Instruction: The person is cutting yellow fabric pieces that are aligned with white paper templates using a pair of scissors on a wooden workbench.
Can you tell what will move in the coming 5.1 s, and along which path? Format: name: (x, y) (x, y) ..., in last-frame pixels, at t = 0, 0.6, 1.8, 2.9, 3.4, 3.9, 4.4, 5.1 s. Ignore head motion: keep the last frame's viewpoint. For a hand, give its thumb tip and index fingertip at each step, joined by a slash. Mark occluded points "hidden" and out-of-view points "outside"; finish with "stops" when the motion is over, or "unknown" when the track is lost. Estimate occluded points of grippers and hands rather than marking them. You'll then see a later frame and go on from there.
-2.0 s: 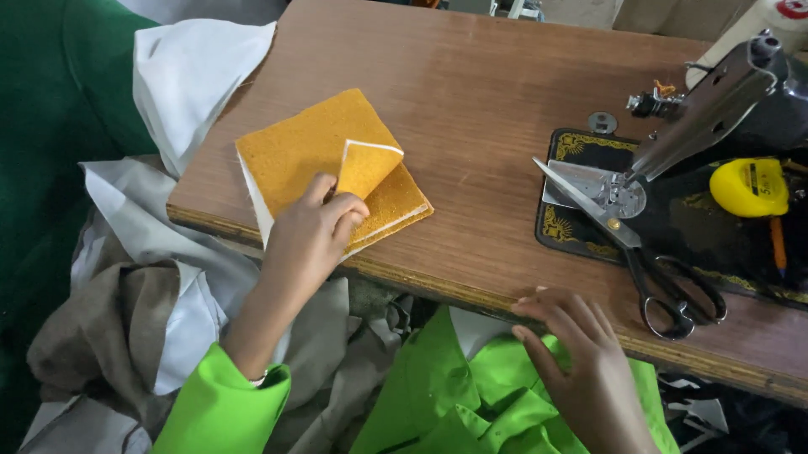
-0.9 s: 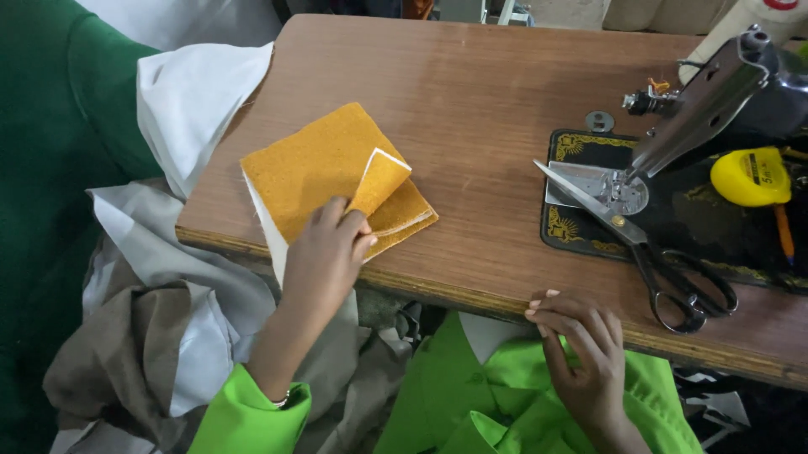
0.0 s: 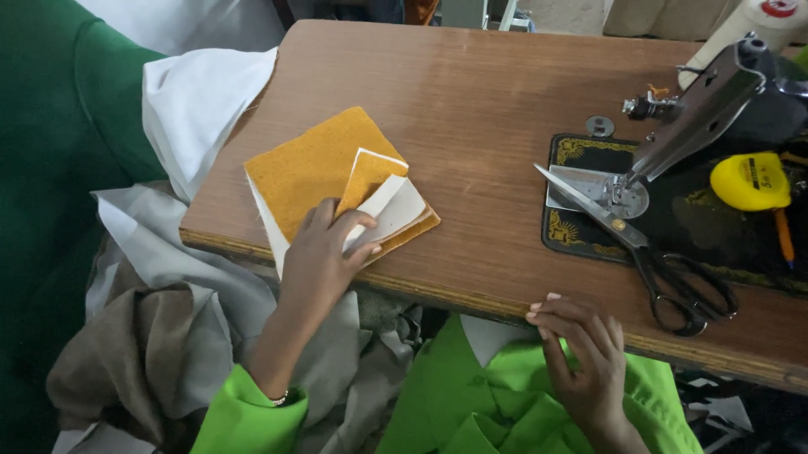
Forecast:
stack of yellow fabric pieces with white backing: (335, 192) (335, 194) (336, 192) (337, 196) (364, 201) (354, 197) (445, 184) (442, 180)
left hand: (376, 249)/(368, 227) (373, 247)/(370, 232) (376, 248)/(370, 233) (352, 238)/(365, 249) (363, 145)/(334, 62) (389, 188)/(363, 146) (480, 196)/(486, 149) (459, 205)/(453, 176)
right hand: (543, 325)/(531, 323) (542, 326)/(529, 322) (541, 326)/(529, 321) (543, 325)/(534, 322) (548, 328)/(535, 326) (548, 323)/(535, 320) (547, 323)/(532, 318) (547, 283)/(537, 287)

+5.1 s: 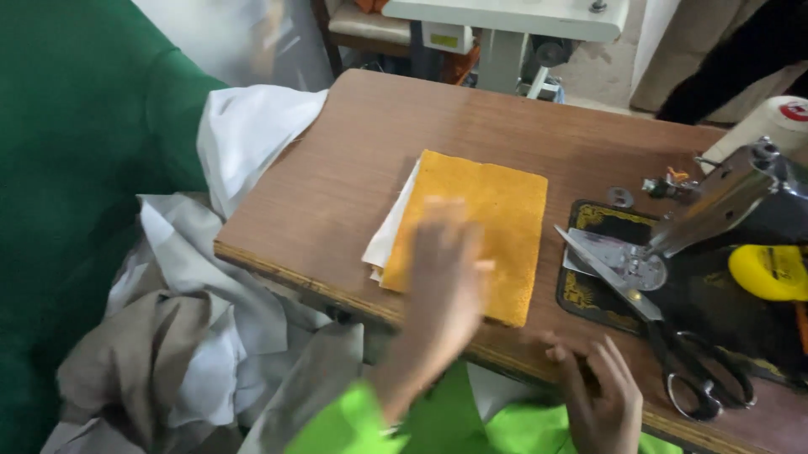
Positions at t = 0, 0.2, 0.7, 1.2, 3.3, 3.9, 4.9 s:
stack of yellow fabric pieces with white backing: (467, 235) (463, 238) (392, 262) (406, 265) (431, 255) (425, 256) (413, 259)
left hand: (480, 260)/(478, 233) (526, 246)/(492, 200) (424, 260)/(424, 266) (448, 283)/(452, 232) (463, 301)/(474, 282) (457, 317)/(495, 307) (479, 325)/(474, 313)
right hand: (559, 349)/(549, 352) (554, 350)/(544, 349) (566, 366)/(550, 359) (713, 417)/(735, 376) unknown

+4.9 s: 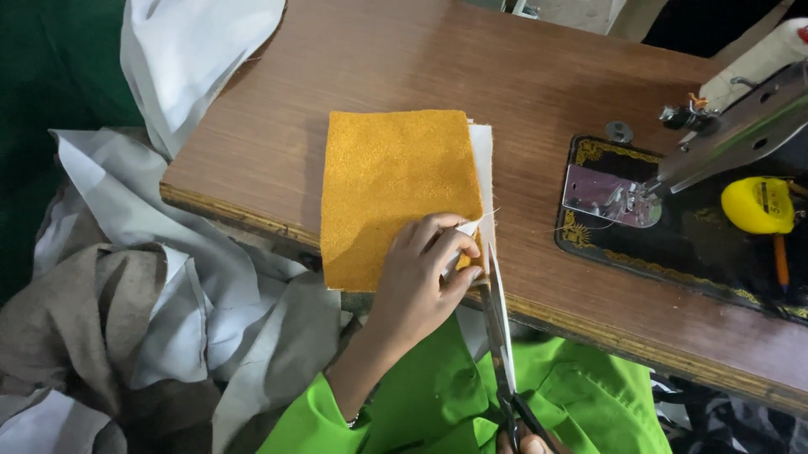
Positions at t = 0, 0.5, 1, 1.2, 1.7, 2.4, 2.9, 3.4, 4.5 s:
stack of yellow fabric pieces with white backing: (401, 199) (398, 199) (401, 204) (402, 204) (401, 204) (401, 206) (401, 210) (402, 227) (409, 246)
black-handled scissors: hidden hidden hidden (490, 345) (489, 332) (489, 331) (492, 312) (491, 325) (492, 324)
left hand: (474, 270)/(471, 257) (472, 271)/(469, 255) (451, 256)/(459, 240) (441, 251)/(453, 235) (430, 245)/(450, 233) (437, 218)/(455, 196) (454, 185)/(449, 144) (460, 206)/(452, 160) (476, 226)/(466, 180)

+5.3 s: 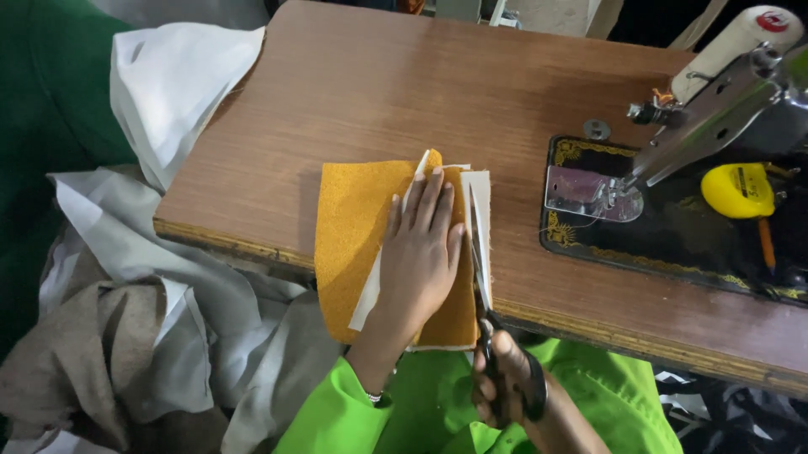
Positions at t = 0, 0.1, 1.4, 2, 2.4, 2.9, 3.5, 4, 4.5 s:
stack of yellow fabric pieces with white backing: (398, 252) (397, 252) (397, 252) (400, 254) (375, 194) (391, 199) stops
black-handled scissors: (484, 296) (483, 288) (482, 250) (588, 241) (684, 341) (662, 317) (604, 338) (540, 353) (486, 365)
white-backed fabric offcut strip: hidden hidden (509, 230) (509, 230) (477, 206) (548, 210) (449, 402) stops
left hand: (462, 226)/(448, 185) (460, 225)/(448, 183) (449, 201)/(452, 164) (454, 200)/(451, 164) (435, 150)/(434, 117) (502, 206)/(494, 208) (467, 185)/(453, 179) (449, 182)/(417, 132) (449, 176)/(431, 135)
right hand: (502, 337)/(477, 368) (500, 325)/(477, 361) (492, 271)/(478, 320) (587, 299)/(569, 317) (668, 418)/(681, 417) (667, 402)/(688, 377) (607, 428)/(601, 405) unknown

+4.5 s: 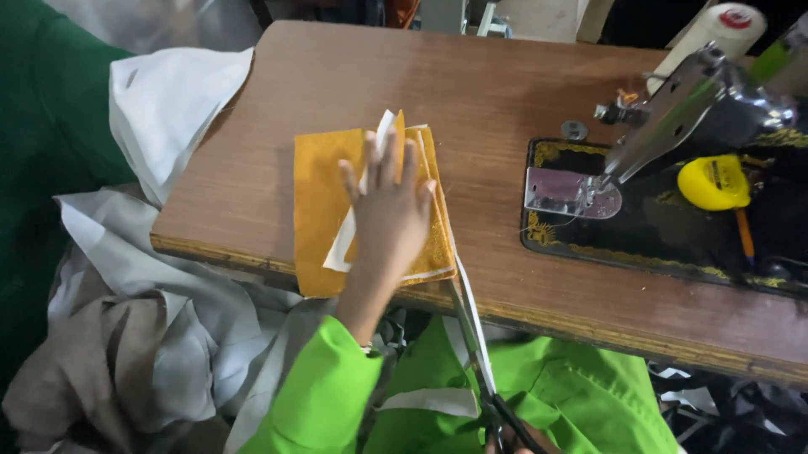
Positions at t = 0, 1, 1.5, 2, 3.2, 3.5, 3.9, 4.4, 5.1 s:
stack of yellow fabric pieces with white backing: (371, 208) (371, 224) (376, 231) (381, 243) (387, 243) (391, 248) (392, 249) (391, 257) (399, 270)
black-handled scissors: (481, 366) (478, 355) (480, 364) (483, 350) (476, 326) (479, 340) (475, 343) (471, 306) (479, 310)
left hand: (431, 181)/(412, 143) (437, 213)/(421, 175) (441, 221)/(425, 183) (450, 233)/(433, 194) (455, 239)/(442, 198) (459, 246)/(450, 201) (452, 202)/(452, 160) (445, 208)/(442, 167) (455, 221)/(447, 177)
right hand: (514, 453)/(487, 445) (498, 434)/(484, 448) (505, 445)/(473, 437) (499, 418)/(485, 444) (479, 373)/(474, 408) (481, 388)/(484, 436) (474, 397)/(478, 434) (470, 351)/(463, 384) (481, 363)/(469, 392)

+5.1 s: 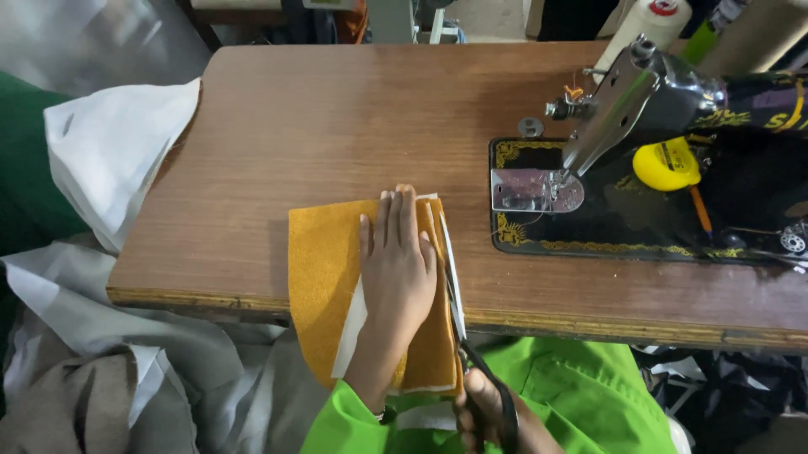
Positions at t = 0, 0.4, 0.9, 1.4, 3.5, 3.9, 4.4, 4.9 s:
stack of yellow fabric pieces with white backing: (372, 293) (370, 296) (370, 293) (372, 298) (360, 226) (353, 229) (358, 230) (353, 223)
black-handled scissors: (458, 322) (456, 311) (452, 292) (454, 282) hidden hidden hidden (551, 337)
left hand: (422, 235)/(408, 192) (423, 237)/(406, 190) (424, 237)/(406, 188) (424, 242)/(411, 192) (405, 221)/(402, 214) (374, 291)/(366, 271) (388, 178)/(388, 167) (380, 156)/(375, 155)
right hand: (467, 377)/(459, 407) (458, 350)/(465, 395) (455, 331)/(452, 368) (457, 316)/(473, 369) unknown

